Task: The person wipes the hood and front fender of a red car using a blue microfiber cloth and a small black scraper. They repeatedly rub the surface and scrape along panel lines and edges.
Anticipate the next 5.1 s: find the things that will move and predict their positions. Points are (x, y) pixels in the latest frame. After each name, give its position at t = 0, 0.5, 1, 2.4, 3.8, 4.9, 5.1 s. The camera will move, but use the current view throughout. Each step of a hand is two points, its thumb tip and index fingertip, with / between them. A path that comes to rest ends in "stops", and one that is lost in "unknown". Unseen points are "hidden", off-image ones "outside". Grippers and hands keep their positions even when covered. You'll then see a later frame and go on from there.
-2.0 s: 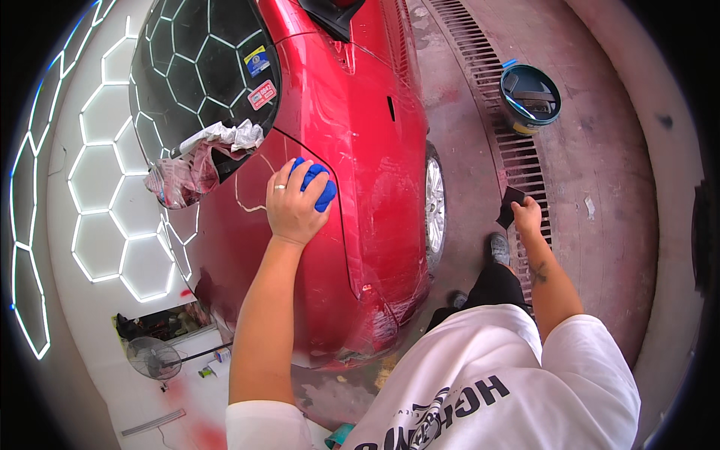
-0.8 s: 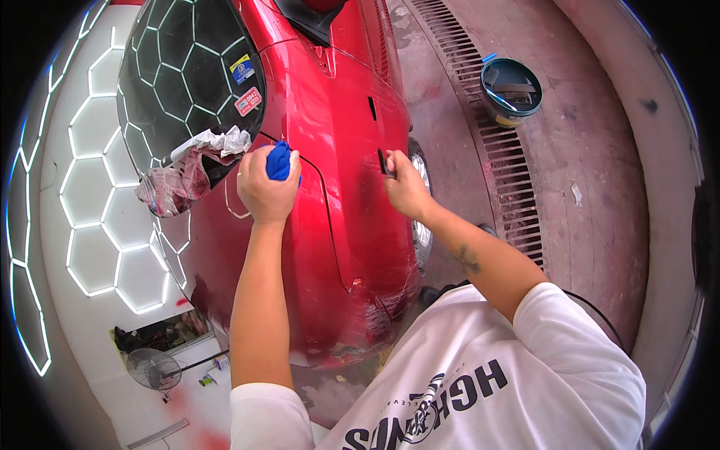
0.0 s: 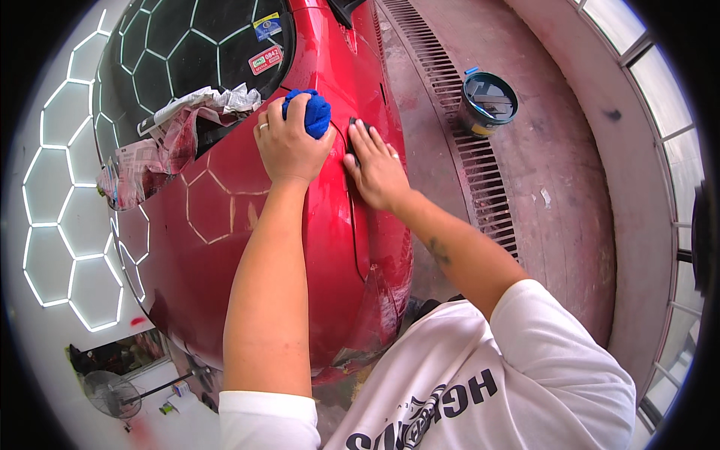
blue microfiber cloth: (309, 114) (302, 119) (304, 116) (302, 122) (308, 113) (294, 129) (293, 131)
small black scraper: (354, 129) (358, 114) (359, 101) (347, 117) (355, 141) (338, 119) (359, 141)
left hand: (323, 122)/(306, 96) (319, 130)/(301, 101) (321, 127)/(304, 97) (317, 132)/(300, 102) (321, 122)/(304, 96) (309, 136)/(293, 109) (307, 139)/(291, 111)
right hand: (345, 159)/(354, 128) (344, 144)/(352, 116) (358, 105)/(358, 92) (340, 148)/(337, 119) (369, 178)/(355, 139) (348, 156)/(330, 130) (363, 171)/(343, 149)

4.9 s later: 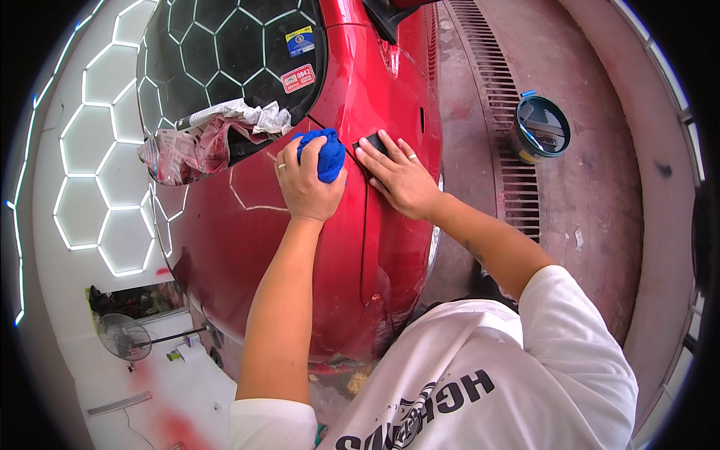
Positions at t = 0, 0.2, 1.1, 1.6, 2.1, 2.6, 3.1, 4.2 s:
blue microfiber cloth: (324, 155) (322, 157) (320, 158) (315, 124) (320, 111) stops
small black scraper: (372, 145) (391, 170) (354, 114) (377, 153) (384, 115) (389, 74) (370, 103) (368, 42)
left hand: (339, 163)/(324, 137) (337, 165)/(321, 138) (335, 167)/(320, 139) (329, 126)/(309, 115) (331, 116)/(315, 101) (324, 114)/(308, 103) (328, 116)/(311, 104) (334, 118)/(315, 104)
right hand: (377, 185)/(363, 155) (390, 202)/(373, 176) (352, 145)/(338, 115) (364, 187)/(368, 153) (364, 143)/(380, 113) (383, 88)/(386, 70) (350, 134)/(361, 102) (356, 65)/(368, 43)

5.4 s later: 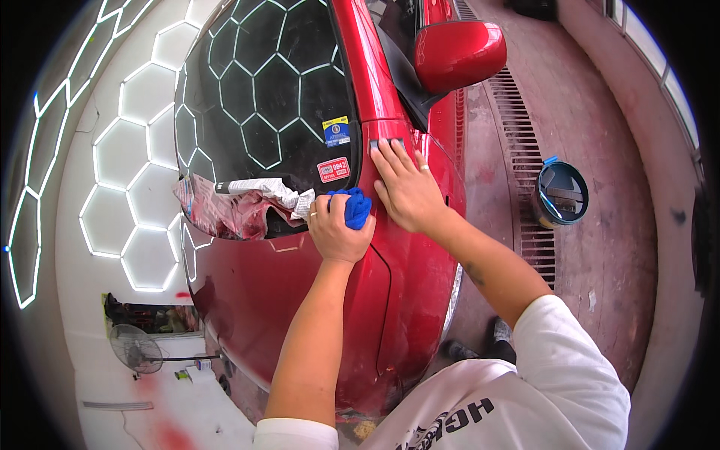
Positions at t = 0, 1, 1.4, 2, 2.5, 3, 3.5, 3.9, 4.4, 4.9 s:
blue microfiber cloth: (354, 208) (356, 206) (357, 206) (356, 207) (358, 204) (354, 203) (352, 196) (391, 269) (374, 234) (360, 223)
small black scraper: (386, 147) (410, 163) (409, 169) (393, 162) (402, 165) (409, 183) (446, 301) (578, 303) (515, 270) (415, 236)
left hand: (364, 211)/(349, 200) (365, 210)/(352, 199) (366, 210)/(353, 198) (368, 211)/(353, 197) (369, 207)/(353, 194) (363, 207)/(349, 193) (363, 201)/(350, 183) (405, 276)/(408, 268) (389, 235)/(363, 231) (368, 221)/(350, 222)
right hand: (378, 183)/(378, 149) (412, 191)/(411, 153) (412, 189)/(409, 148) (399, 200)/(391, 160) (394, 194)/(404, 159) (399, 208)/(413, 178) (458, 311)/(449, 296) (577, 302)/(580, 296) (512, 282)/(508, 259) (412, 264)/(407, 236)

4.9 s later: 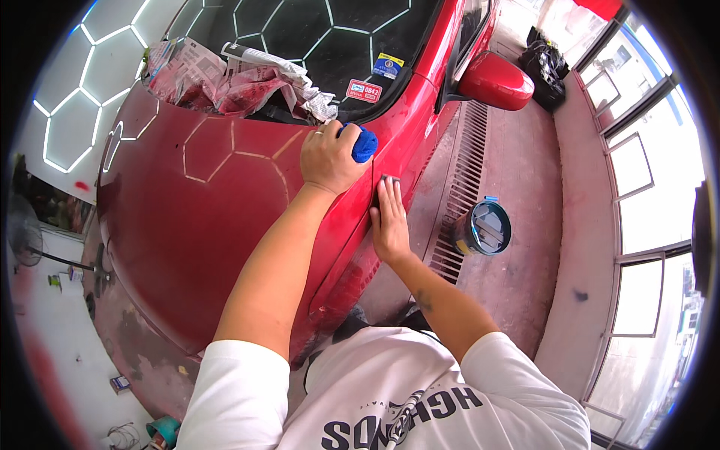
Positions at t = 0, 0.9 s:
small black scraper: (389, 184) (377, 160)
right hand: (374, 209)/(383, 181) (362, 196)/(364, 165)

